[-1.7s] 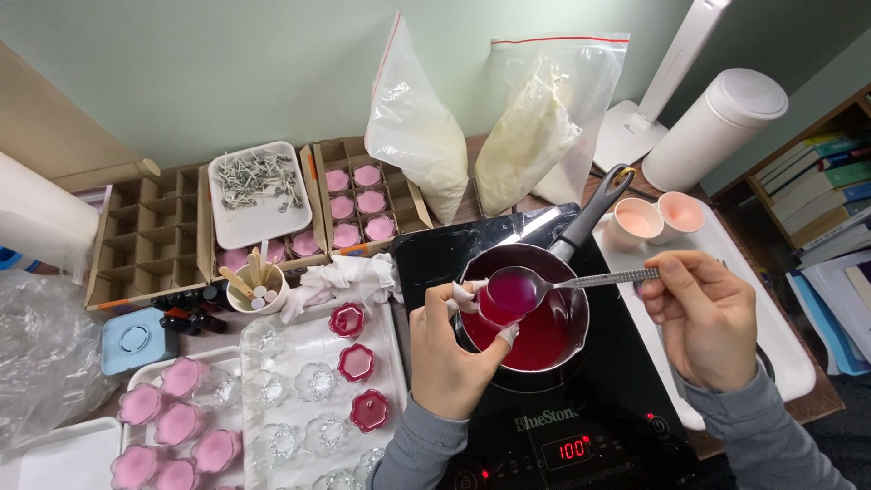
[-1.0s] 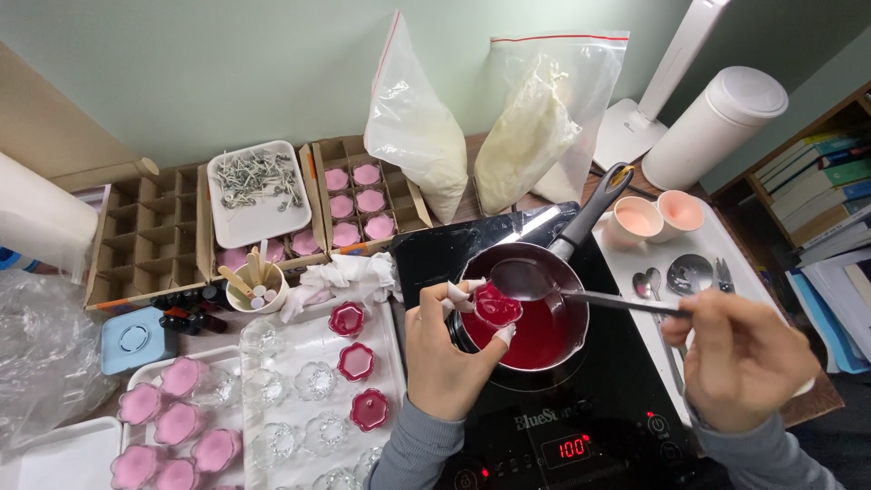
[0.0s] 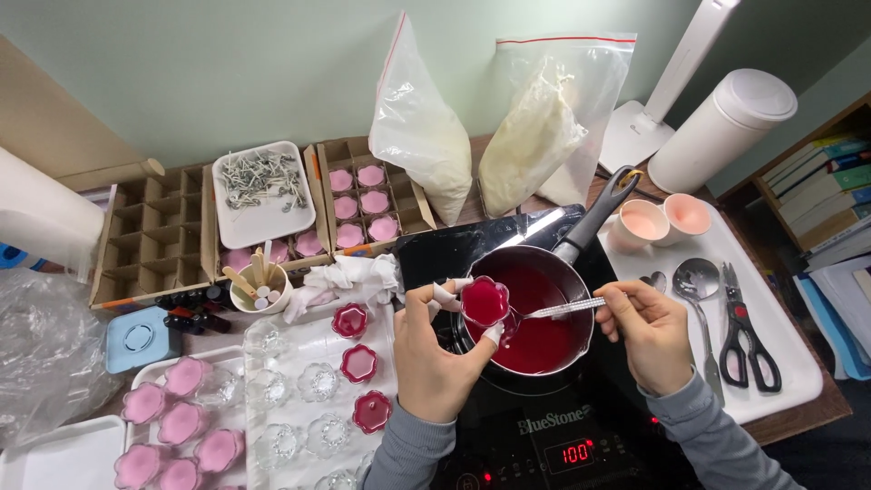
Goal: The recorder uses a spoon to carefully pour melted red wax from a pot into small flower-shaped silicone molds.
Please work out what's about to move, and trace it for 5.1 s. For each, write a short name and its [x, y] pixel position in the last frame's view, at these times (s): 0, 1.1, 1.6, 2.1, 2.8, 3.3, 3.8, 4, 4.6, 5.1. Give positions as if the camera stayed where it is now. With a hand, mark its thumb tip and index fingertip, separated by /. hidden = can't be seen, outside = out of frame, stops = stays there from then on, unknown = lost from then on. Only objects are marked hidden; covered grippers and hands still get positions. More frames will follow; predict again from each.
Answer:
long metal spoon: [555, 310] [598, 268] [582, 290] [586, 313] [604, 279] [574, 297] [599, 278] [606, 272] [584, 309] [579, 327]
left hand: [497, 331]/[453, 296] [508, 334]/[468, 301] [512, 337]/[469, 302] [510, 336]/[468, 300] [513, 336]/[467, 304] [508, 338]/[466, 295] [502, 336]/[451, 273] [501, 338]/[453, 277] [509, 339]/[460, 275] [502, 344]/[452, 282]
right hand: [611, 294]/[598, 293] [692, 252]/[675, 255] [673, 276]/[659, 270] [692, 325]/[690, 318] [695, 275]/[682, 270] [637, 288]/[626, 285] [678, 269]/[669, 267] [703, 262]/[686, 267] [685, 314]/[680, 308] [679, 363]/[681, 351]

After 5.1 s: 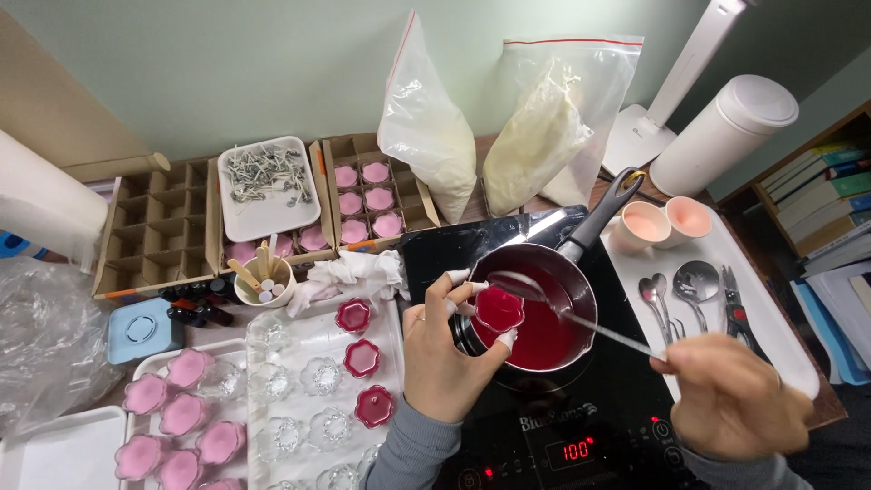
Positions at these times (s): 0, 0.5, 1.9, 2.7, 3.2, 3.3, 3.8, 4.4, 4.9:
long metal spoon: [585, 323] [550, 292] [368, 316] [359, 316] [359, 314] [359, 314] [348, 322] [326, 330] [331, 317]
flower-shaped glass mold: [498, 309] [466, 322] [297, 331] [306, 326] [312, 325] [312, 326] [316, 324] [307, 326] [308, 329]
left hand: [508, 338]/[459, 275] [479, 351]/[418, 288] [306, 356]/[259, 315] [315, 346]/[281, 305] [319, 342]/[284, 304] [317, 342]/[284, 305] [320, 343]/[286, 308] [308, 347]/[263, 312] [287, 349]/[239, 318]
right hand: [685, 359]/[687, 348] [653, 287]/[633, 288] [419, 314]/[415, 305] [405, 318]/[402, 308] [404, 315]/[401, 306] [405, 315]/[401, 306] [386, 327]/[387, 315] [363, 335]/[361, 329] [374, 319]/[374, 308]

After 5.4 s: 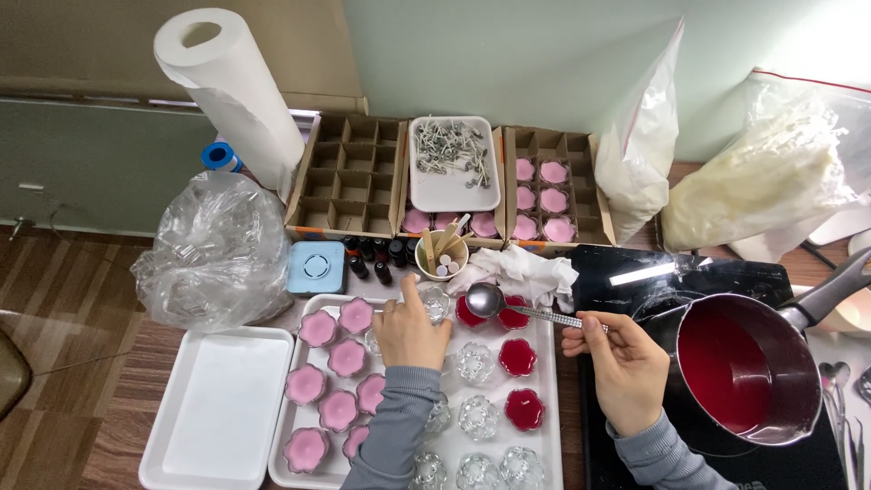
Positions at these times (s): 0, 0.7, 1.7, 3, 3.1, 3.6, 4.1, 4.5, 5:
long metal spoon: [533, 313] [578, 321] [812, 412] [763, 400] [775, 399] outside [863, 395] outside outside
flower-shaped glass mold: [434, 305] [476, 327] [665, 442] [672, 426] [685, 424] [763, 393] [761, 380] [763, 375] [756, 374]
left hand: [446, 322]/[410, 278] [496, 355]/[442, 293] [682, 471]/[640, 406] [684, 461]/[656, 395] [698, 459]/[673, 392] [768, 432]/[723, 346] [773, 409]/[729, 329] [768, 403]/[727, 330] [756, 409]/[720, 337]
right hand: [588, 321]/[580, 314] [676, 339]/[660, 325] outside outside/[864, 426] outside outside outside outside outside

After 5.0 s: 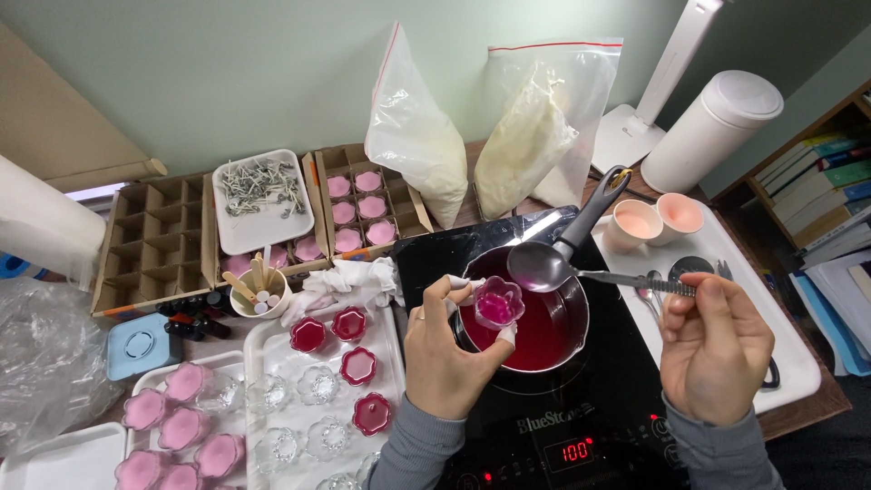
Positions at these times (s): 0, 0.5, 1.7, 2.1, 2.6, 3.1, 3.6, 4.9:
long metal spoon: [607, 276] [577, 298] [604, 278] [606, 267] [591, 288] [597, 306] [581, 290] [588, 281]
flower-shaped glass mold: [497, 304] [479, 302] [485, 305] [505, 303] [507, 300] [502, 302] [477, 302] [484, 304]
left hand: [507, 332]/[459, 283] [491, 330]/[442, 286] [497, 331]/[451, 286] [517, 330]/[473, 278] [520, 330]/[468, 273] [516, 334]/[462, 276] [489, 337]/[432, 283] [493, 339]/[450, 284]
right hand: [717, 285]/[691, 286] [638, 297]/[626, 292] [698, 268]/[678, 268] [712, 254]/[686, 260] [695, 281]/[675, 282] [716, 318]/[705, 312] [662, 283]/[646, 280] [675, 267]/[657, 269]

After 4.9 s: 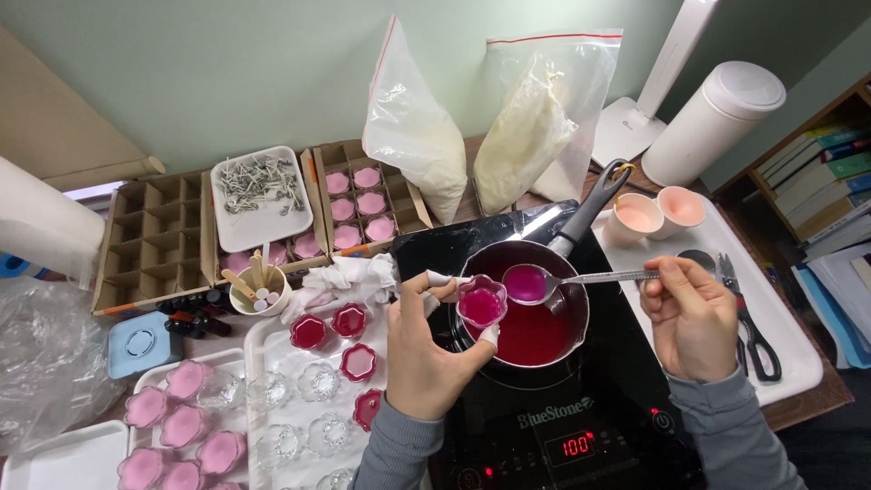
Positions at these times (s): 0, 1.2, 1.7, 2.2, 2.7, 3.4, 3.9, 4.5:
long metal spoon: [585, 278] [589, 292] [604, 273] [563, 296] [556, 302] [569, 283] [591, 268] [574, 302]
flower-shaped glass mold: [480, 302] [505, 300] [495, 299] [466, 301] [463, 304] [467, 307] [486, 304] [488, 303]
left hand: [490, 337]/[446, 282] [518, 331]/[468, 270] [507, 335]/[456, 277] [478, 336]/[421, 284] [475, 341]/[422, 287] [480, 341]/[425, 288] [499, 338]/[448, 280] [501, 334]/[450, 280]
right hand: [672, 263]/[654, 265] [699, 291]/[684, 291] [718, 263]/[694, 269] [627, 277]/[613, 276] [610, 285]/[595, 282] [655, 272]/[638, 270] [692, 255]/[674, 254] [676, 308]/[675, 295]

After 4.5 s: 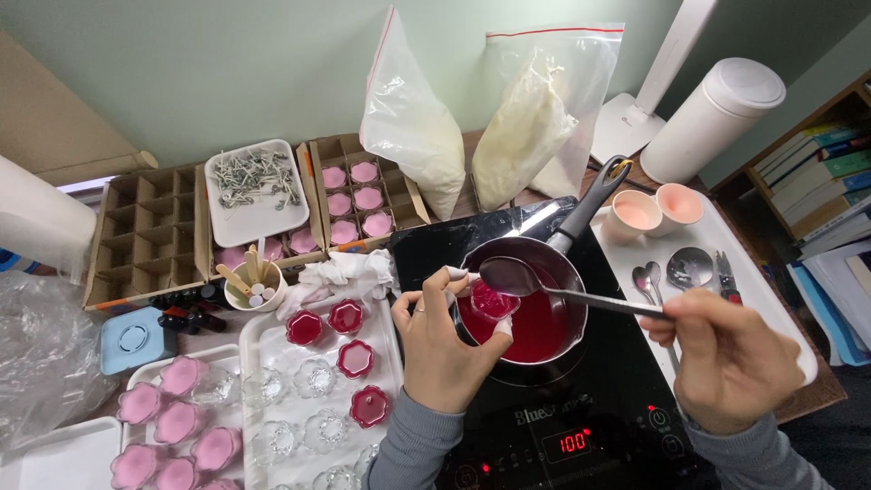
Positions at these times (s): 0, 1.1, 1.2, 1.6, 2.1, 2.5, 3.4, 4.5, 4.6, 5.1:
long metal spoon: [578, 297] [554, 280] [553, 283] [553, 293] [570, 275] [595, 249] [567, 278] [587, 253] [581, 256] [555, 284]
flower-shaped glass mold: [493, 298] [471, 293] [472, 294] [475, 297] [479, 298] [483, 295] [492, 294] [488, 294] [486, 296] [478, 297]
left hand: [505, 329]/[455, 274] [484, 329]/[426, 273] [485, 328]/[426, 275] [487, 331]/[432, 278] [490, 332]/[436, 278] [494, 329]/[443, 272] [504, 323]/[450, 265] [499, 330]/[445, 270] [498, 333]/[444, 272] [491, 327]/[448, 274]
right hand: [681, 303]/[680, 290] [613, 278]/[604, 270] [608, 279]/[599, 273] [607, 278]/[596, 277] [643, 267]/[631, 262] [683, 241]/[668, 235] [668, 274]/[660, 266] [668, 250]/[656, 245] [659, 251]/[648, 247] [614, 271]/[602, 268]

